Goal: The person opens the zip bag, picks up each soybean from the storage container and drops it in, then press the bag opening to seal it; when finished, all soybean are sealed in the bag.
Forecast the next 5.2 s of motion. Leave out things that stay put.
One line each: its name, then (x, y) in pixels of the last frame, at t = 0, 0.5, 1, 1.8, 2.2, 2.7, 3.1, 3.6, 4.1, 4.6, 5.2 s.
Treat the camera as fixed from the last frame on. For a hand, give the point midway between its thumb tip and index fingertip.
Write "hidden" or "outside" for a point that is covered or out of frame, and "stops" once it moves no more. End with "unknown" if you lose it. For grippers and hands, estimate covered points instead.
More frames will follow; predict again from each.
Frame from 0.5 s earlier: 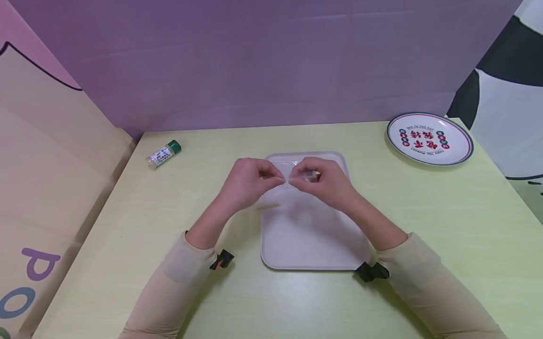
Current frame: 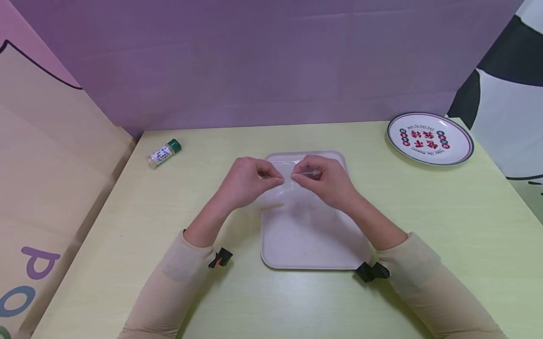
clear zip bag with soybeans: (283, 188) (283, 187) (283, 186) (283, 182) (284, 181) (284, 180) (284, 176) (284, 172) (285, 166) (261, 163) (230, 175)
left hand: (292, 182) (291, 178) (290, 177) (284, 176) (283, 174) (279, 172) (272, 168) (265, 163) (264, 151) (237, 134) (208, 129)
right hand: (302, 176) (304, 174) (305, 172) (307, 168) (309, 166) (310, 166) (313, 162) (316, 159) (323, 151) (314, 159) (295, 169)

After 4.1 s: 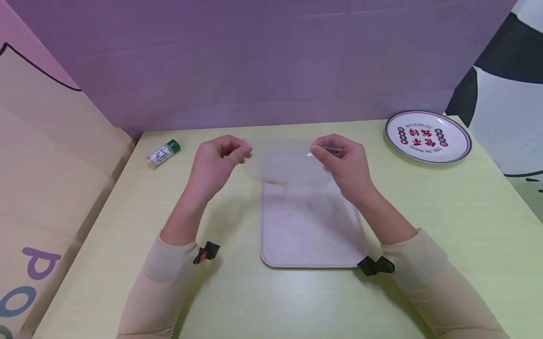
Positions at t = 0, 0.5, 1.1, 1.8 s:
clear zip bag with soybeans: (283, 165) (259, 162) (228, 174) (215, 187)
left hand: (262, 151) (235, 133) (206, 129) (206, 146)
right hand: (321, 150) (311, 157) (292, 168) (307, 166)

